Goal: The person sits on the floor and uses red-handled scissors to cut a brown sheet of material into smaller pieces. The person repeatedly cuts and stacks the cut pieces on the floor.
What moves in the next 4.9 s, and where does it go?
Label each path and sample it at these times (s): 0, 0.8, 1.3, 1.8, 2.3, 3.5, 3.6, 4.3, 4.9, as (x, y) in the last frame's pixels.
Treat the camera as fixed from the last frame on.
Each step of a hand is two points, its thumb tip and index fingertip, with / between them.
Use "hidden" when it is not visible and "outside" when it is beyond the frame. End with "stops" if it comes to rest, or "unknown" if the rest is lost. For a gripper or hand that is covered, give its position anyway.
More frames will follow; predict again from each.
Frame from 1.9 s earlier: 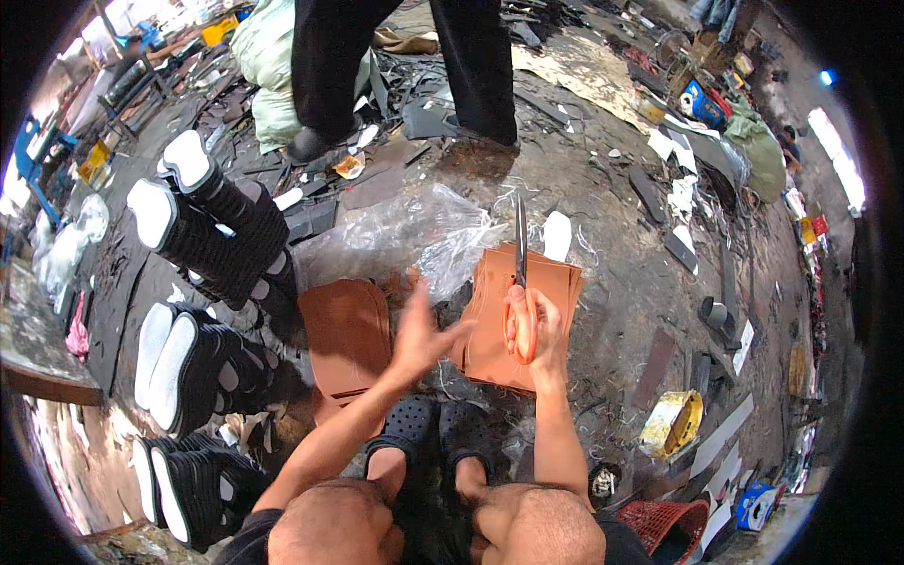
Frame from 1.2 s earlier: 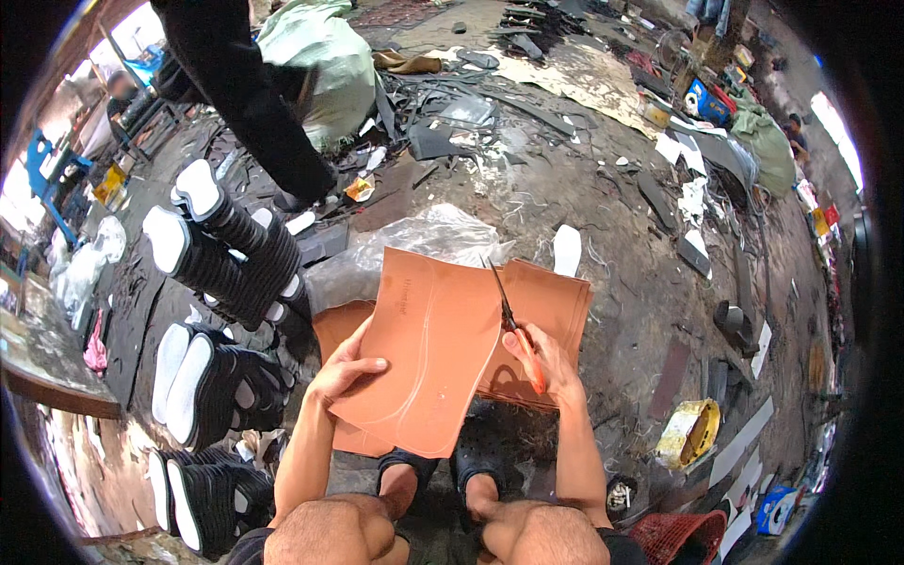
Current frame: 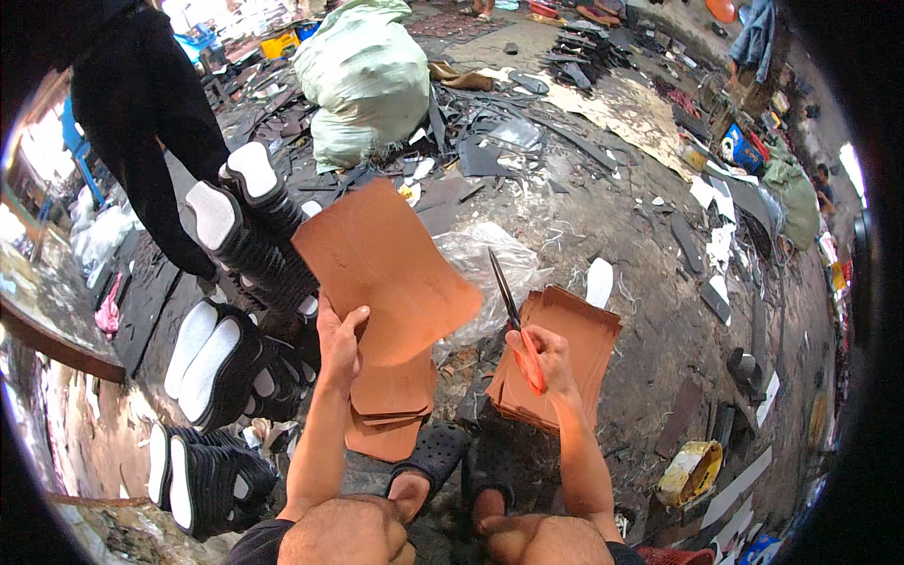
red-handled scissors: (517, 326) (506, 327) (613, 326) (537, 349) (515, 353) (497, 338) (497, 342) (484, 347) (483, 355)
wide brown sheet: (386, 271) (368, 293) (406, 382) stops
narrow brown sheet: (572, 346) (572, 346) (556, 352) (466, 354) (457, 352) (400, 286) (400, 283) (419, 266) (418, 274)
left hand: (363, 306)/(339, 272) (392, 323)/(383, 309) (542, 367)/(511, 323) (424, 366)/(422, 331) (415, 379)/(410, 340) (418, 322)/(409, 303) (418, 320)/(412, 305) (420, 310)/(420, 294) (418, 326)/(421, 321)
right hand: (510, 337)/(514, 345) (496, 332)/(494, 356) (615, 323)/(596, 338) (532, 354)/(529, 369) (503, 357)/(514, 344) (488, 351)/(490, 340) (487, 355)/(490, 344) (478, 356)/(497, 375) (478, 364)/(487, 383)

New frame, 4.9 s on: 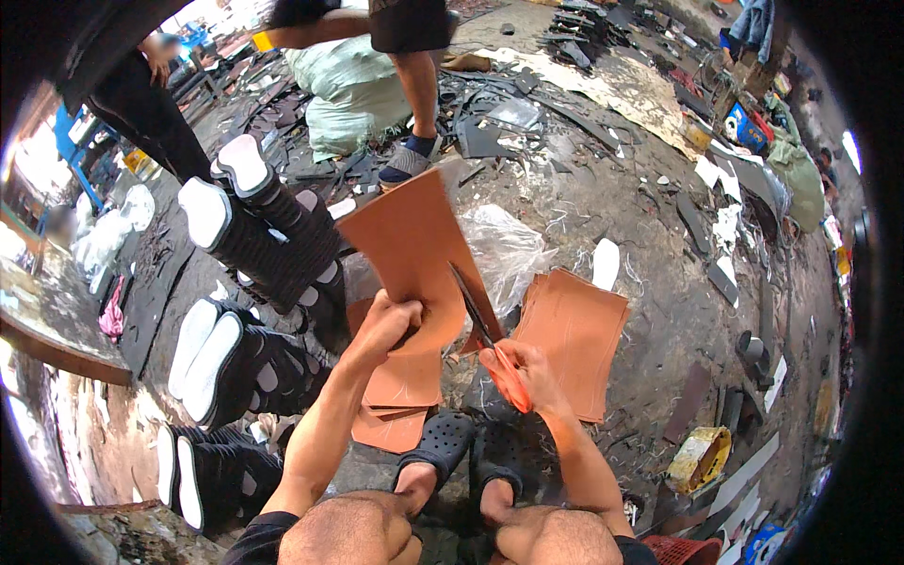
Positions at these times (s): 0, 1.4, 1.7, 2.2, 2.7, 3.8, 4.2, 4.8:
red-handled scissors: (489, 343) (481, 314) (512, 275) (496, 356) (493, 361) (432, 402) (564, 329) (528, 335)
narrow brown sheet: (417, 261) (437, 329) (389, 268) (431, 313) (417, 314) (383, 389) (388, 380) hidden
wide brown sheet: (572, 339) (572, 339) (572, 339) (572, 339) (572, 339) (572, 339) (568, 340) (446, 342)
left hand: (421, 314)/(424, 309) (440, 269)/(439, 271) (371, 220)/(367, 220) (446, 319)/(440, 312) (446, 330)/(442, 326) (366, 380)/(348, 362) (536, 352)/(507, 314) (400, 370)/(391, 316)
right hand: (483, 353)/(493, 371) (471, 314)/(485, 334) (508, 278)/(507, 298) (488, 362)/(493, 363) (486, 369)/(492, 389) (420, 413)/(438, 406) (561, 359)/(589, 348) (524, 338)/(527, 348)

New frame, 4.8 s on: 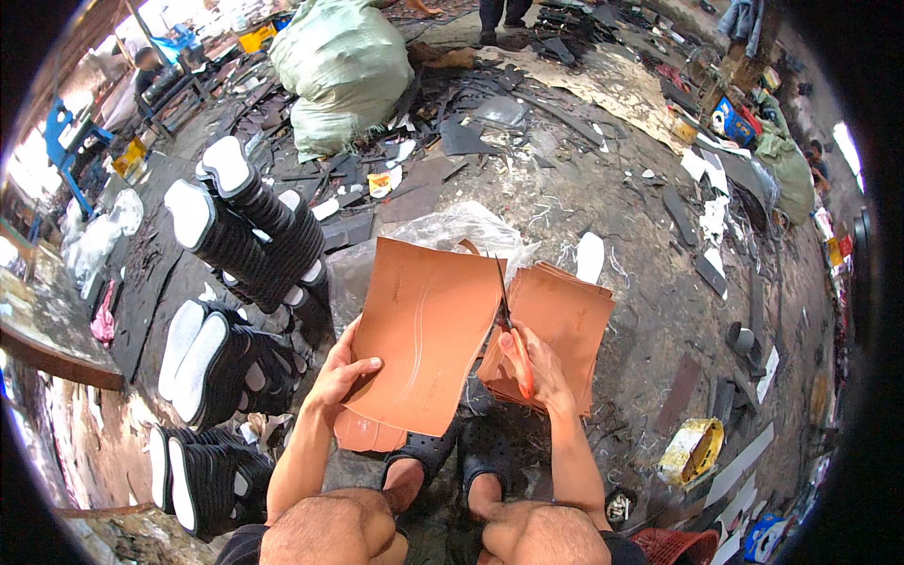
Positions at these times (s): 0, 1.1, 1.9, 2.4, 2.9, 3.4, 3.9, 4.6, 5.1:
red-handled scissors: (511, 329) (498, 305) (445, 324) (465, 263) (468, 301) (590, 284) (506, 326) (481, 360) (485, 344)
wide brown sheet: (422, 335) (323, 259) (305, 297) (321, 273) (336, 286) (371, 419) stops
wide brown sheet: (561, 328) (561, 328) (561, 328) (561, 328) (561, 328) (542, 337) (414, 328) (393, 299) (417, 325)
left hand: (383, 365)/(374, 312) (349, 302)/(326, 273) (412, 293)/(414, 284) (386, 317)/(377, 305) (337, 340)/(333, 318) (522, 348)/(487, 308) (386, 351)/(372, 302) (372, 334)/(351, 294) (395, 355)/(383, 323)
right hand: (507, 332)/(511, 342) (492, 309)/(497, 329) (443, 324)/(442, 343) (453, 275)/(461, 268) (465, 307)/(480, 329) (594, 283)/(572, 302) (503, 332)/(508, 331) (482, 362)/(478, 389) (478, 340)/(472, 365)

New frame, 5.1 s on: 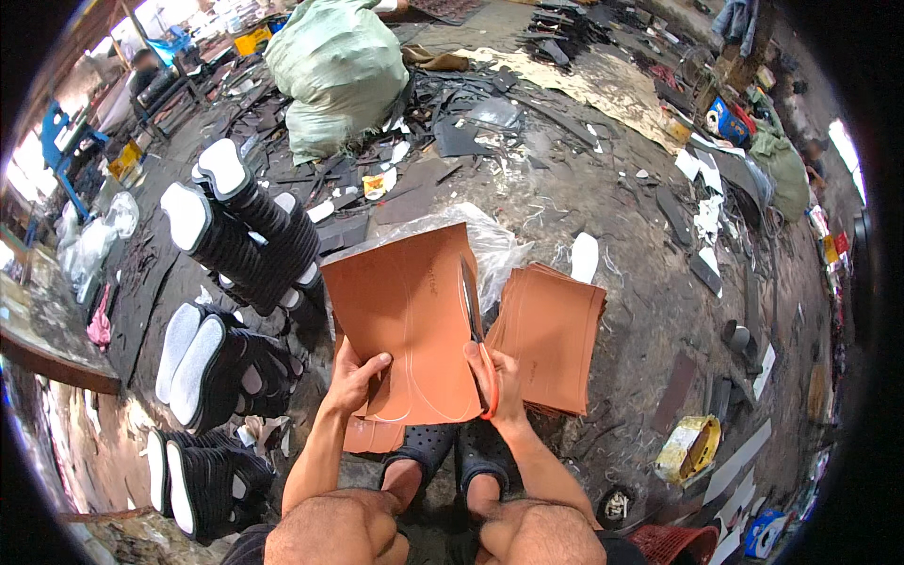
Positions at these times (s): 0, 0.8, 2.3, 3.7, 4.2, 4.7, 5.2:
red-handled scissors: (477, 343) (442, 305) (456, 297) (536, 302) (626, 321) (482, 348) (472, 353)
wide brown sheet: (410, 325) (277, 276) (314, 297) (362, 358) (362, 374) stops
narrow brown sheet: (547, 336) (547, 336) (547, 336) (547, 336) (504, 338) (395, 330) (403, 333)
left hand: (388, 356)/(376, 324) (382, 261)/(367, 248) (359, 323)/(361, 299) (333, 374)/(311, 352) (474, 347)/(469, 328) (366, 334)/(346, 298) (377, 333)/(362, 289)
right hand: (470, 339)/(465, 365) (442, 307)/(442, 331) (446, 309)/(448, 314) (536, 305)/(529, 322) (618, 322)/(606, 336) (472, 352)/(478, 344) (474, 356)/(490, 384)

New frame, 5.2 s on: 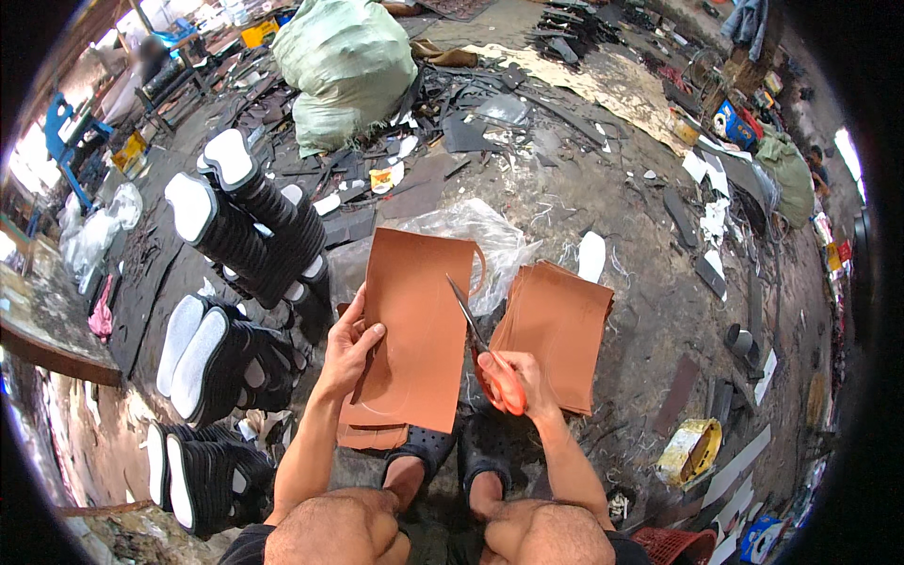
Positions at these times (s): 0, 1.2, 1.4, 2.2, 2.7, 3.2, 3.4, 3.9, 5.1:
red-handled scissors: (482, 350) (476, 283) (480, 291) (484, 287) (469, 310) (465, 320) (465, 328) (464, 324) (501, 272)
narrow brown sheet: (415, 329) (331, 279) (341, 277) (410, 334) (350, 259) (348, 237) (372, 232) (396, 242) (365, 339)
left hand: (386, 328)/(372, 283) (371, 296)/(361, 280) (379, 305)/(373, 289) (377, 325)/(383, 303) (410, 275)/(397, 262) (398, 285)/(377, 258) (395, 283)/(373, 239) (418, 304)/(405, 256) (374, 361)/(367, 337)
right hand: (483, 354)/(498, 382) (467, 290)/(467, 295) (472, 304)/(482, 292) (476, 299)/(476, 299) (456, 318)/(456, 333) (466, 331)/(464, 347) (460, 338)/(463, 353) (457, 330)/(465, 356) (501, 268)/(492, 293)

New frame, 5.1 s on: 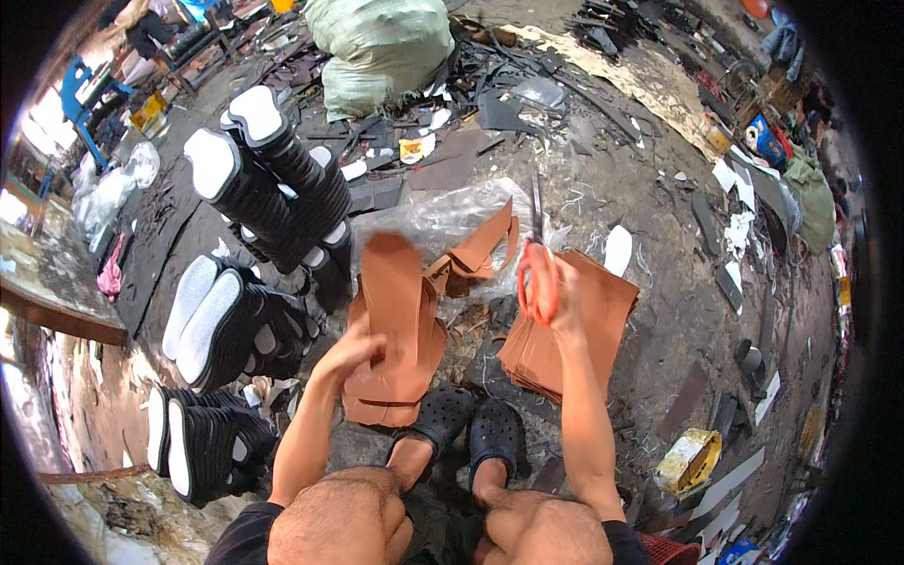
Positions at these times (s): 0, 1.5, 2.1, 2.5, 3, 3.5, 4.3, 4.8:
red-handled scissors: (538, 249) (539, 285) (513, 258) (529, 260) (536, 246) (525, 274) (519, 279) (514, 291)
narrow brown sheet: (393, 304) hidden (405, 360) stops
wide brown sheet: (582, 325) (452, 301) (367, 211) (387, 196) (450, 278) (376, 183) (431, 232) (442, 251)
left hand: (394, 327)/(389, 302) (406, 301)/(408, 264) (434, 241)/(419, 223) (400, 260)/(381, 230) (388, 292)/(401, 246) (427, 229)/(408, 213) (397, 282)/(401, 251) (424, 316)/(429, 289)
right hand: (539, 244)/(526, 269) (536, 293)/(526, 317) (506, 264)/(499, 287) (526, 269)/(522, 290) (529, 258)/(527, 261) (516, 282)/(511, 300) (513, 295)/(516, 290) (506, 291)/(505, 312)

